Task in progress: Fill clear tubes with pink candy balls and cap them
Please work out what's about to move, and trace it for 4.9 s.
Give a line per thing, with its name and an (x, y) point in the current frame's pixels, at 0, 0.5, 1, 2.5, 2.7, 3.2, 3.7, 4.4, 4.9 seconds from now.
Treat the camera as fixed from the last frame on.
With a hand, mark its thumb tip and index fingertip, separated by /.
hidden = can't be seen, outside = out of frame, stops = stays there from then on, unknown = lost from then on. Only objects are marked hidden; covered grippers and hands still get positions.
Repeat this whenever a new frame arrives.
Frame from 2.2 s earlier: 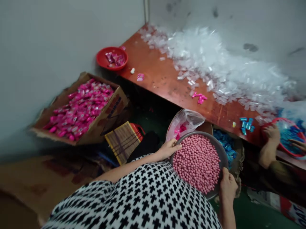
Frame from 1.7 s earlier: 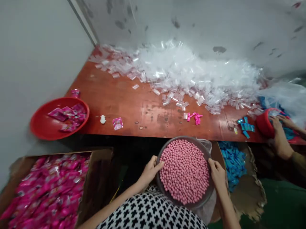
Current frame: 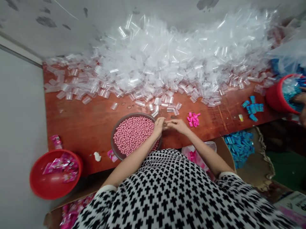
clear plastic tube: hidden hidden hidden (169, 111) (166, 117) (157, 133) (143, 140) (139, 131) (139, 133)
clear plastic tube: hidden hidden hidden hidden hidden (151, 136) (139, 143) hidden hidden
clear plastic tube: (166, 123) (160, 119) (163, 119) (153, 122) (156, 122) (144, 136) hidden hidden hidden
left hand: (166, 117)/(165, 119) (165, 114)/(161, 118) (171, 122)/(167, 117) (159, 122)/(154, 114) (162, 122)/(157, 113) (157, 140)/(144, 118) unknown
right hand: (169, 121)/(168, 119) (176, 107)/(175, 106) (175, 116)/(177, 112) (171, 115)/(167, 109) (169, 119)/(163, 113) (158, 141)/(150, 125) (142, 148)/(140, 135) (139, 135)/(137, 124) (144, 135)/(140, 127)

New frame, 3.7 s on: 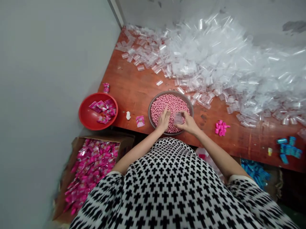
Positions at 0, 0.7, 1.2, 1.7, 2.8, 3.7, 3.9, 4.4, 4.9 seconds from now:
clear plastic tube: (179, 118) (174, 111) (171, 114) (171, 112) (169, 111) (183, 121) (185, 121) (191, 123) (188, 126)
clear plastic tube: (178, 118) hidden hidden hidden hidden (174, 108) stops
pink plastic cap: hidden hidden hidden hidden hidden (206, 127) (206, 128) (197, 121) (192, 125)
right hand: (176, 125)/(178, 113) (171, 115)/(174, 105) (175, 117)/(175, 110) (177, 116)/(174, 110) (208, 122)/(206, 121) (213, 130)/(210, 126) (208, 128)/(205, 128) (204, 124)/(202, 120) (199, 127)/(196, 124)

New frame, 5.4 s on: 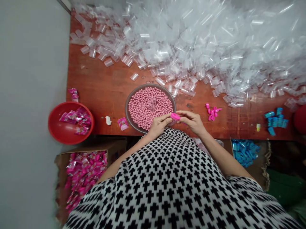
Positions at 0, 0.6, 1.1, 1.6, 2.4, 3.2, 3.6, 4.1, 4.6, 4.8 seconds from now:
clear plastic tube: (171, 118) (171, 117) (167, 115) (124, 102) (124, 99) stops
clear plastic tube: (153, 104) (153, 104) (153, 104) (152, 107) (159, 112) (155, 104) (164, 109) (170, 113) (165, 118) (165, 118)
pink plastic cap: (175, 117) (176, 116) (169, 113) (125, 97) stops
pink plastic cap: hidden hidden hidden hidden hidden hidden hidden (196, 104) (170, 116) (169, 115)
left hand: (172, 119)/(174, 115) (169, 120)/(172, 116) (159, 116)/(163, 112) (124, 102)/(121, 96) (158, 114)/(160, 109) (157, 106)/(156, 103) (167, 109)/(166, 106) (169, 115)/(170, 110) (167, 120)/(170, 115) (166, 119)/(169, 115)
right hand: (181, 119)/(176, 113) (177, 115)/(170, 115) (163, 109)/(159, 114) (151, 109)/(152, 104) (160, 115)/(156, 113) (195, 104)/(194, 103) (204, 107)/(205, 108) (194, 107)/(196, 101) (170, 120)/(167, 115) (170, 120)/(168, 115)

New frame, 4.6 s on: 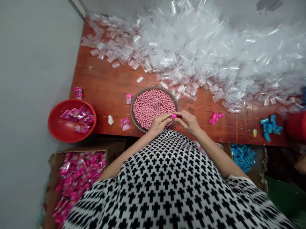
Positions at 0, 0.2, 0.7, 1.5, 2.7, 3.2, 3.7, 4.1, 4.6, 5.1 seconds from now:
clear plastic tube: (170, 118) (170, 118) (171, 119) (168, 110) hidden (133, 95) stops
clear plastic tube: (157, 106) (157, 106) (157, 106) (157, 106) (157, 106) (156, 106) (157, 107) (158, 108) (161, 111) (171, 110)
pink plastic cap: (174, 116) (174, 116) (175, 118) (176, 109) hidden (134, 92) stops
left hand: (172, 119)/(174, 115) (172, 119)/(175, 115) (174, 118)/(177, 115) (171, 109)/(173, 103) unknown
right hand: (176, 119)/(173, 115) (175, 119)/(173, 115) (176, 119)/(174, 116) (184, 108)/(181, 106) (177, 90)/(178, 92) (160, 105)/(158, 103) (160, 107)/(156, 103) (161, 111)/(158, 109) (163, 115)/(164, 112) (211, 119)/(208, 119)

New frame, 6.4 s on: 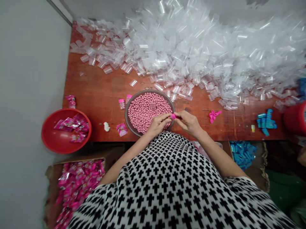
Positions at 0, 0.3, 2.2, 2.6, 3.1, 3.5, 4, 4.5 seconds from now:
clear plastic tube: (169, 118) (169, 121) (122, 108) (123, 111) stops
clear plastic tube: (153, 107) (153, 107) (155, 106) (153, 109) (158, 113) (167, 116) (175, 117) (169, 122)
pink plastic cap: (173, 116) (173, 119) hidden (124, 107) stops
pink plastic cap: hidden hidden hidden hidden hidden (211, 113) (184, 114) (173, 121)
left hand: (171, 120)/(174, 115) (172, 122)/(175, 119) (126, 104)/(123, 99) (153, 110)/(153, 105) (156, 114)/(155, 110) (168, 115)/(168, 113) (175, 119)/(177, 117) (171, 123)/(173, 121)
right hand: (176, 120)/(173, 116) (176, 124)/(172, 121) (154, 106)/(154, 103) (155, 109)/(154, 105) (162, 117)/(162, 115) (209, 114)/(210, 113) (187, 114)/(184, 111) (174, 124)/(173, 124)

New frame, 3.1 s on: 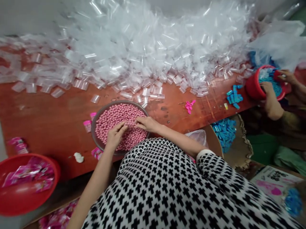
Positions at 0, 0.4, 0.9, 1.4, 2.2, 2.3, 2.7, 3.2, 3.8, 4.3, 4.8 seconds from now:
clear plastic tube: (130, 125) (139, 125) (146, 124) (140, 133) (140, 135) (140, 136) (137, 138) (128, 130) (132, 134) (127, 132) (82, 121)
pink plastic cap: hidden (186, 105) (156, 117) (145, 130) (146, 131) (145, 132) (143, 133) (137, 125) (138, 129) (132, 126) (82, 115)
left hand: (127, 126)/(127, 122) (138, 125)/(140, 122) (148, 126)/(150, 122) (143, 132)/(146, 128) (144, 135)/(148, 134) (144, 136)/(148, 133) (142, 135)/(146, 132) (132, 130)/(134, 123) (137, 133)/(139, 127) (129, 130)/(132, 124) (90, 122)/(87, 116)
right hand: (135, 128)/(134, 125) (184, 107)/(185, 105) (159, 117)/(156, 114) (146, 132)/(147, 132) (146, 134)/(147, 134) (146, 134)/(147, 133) (144, 136)/(143, 134) (146, 125)/(142, 119) (138, 130)/(132, 130) (129, 123)/(127, 128) (158, 102)/(159, 102)

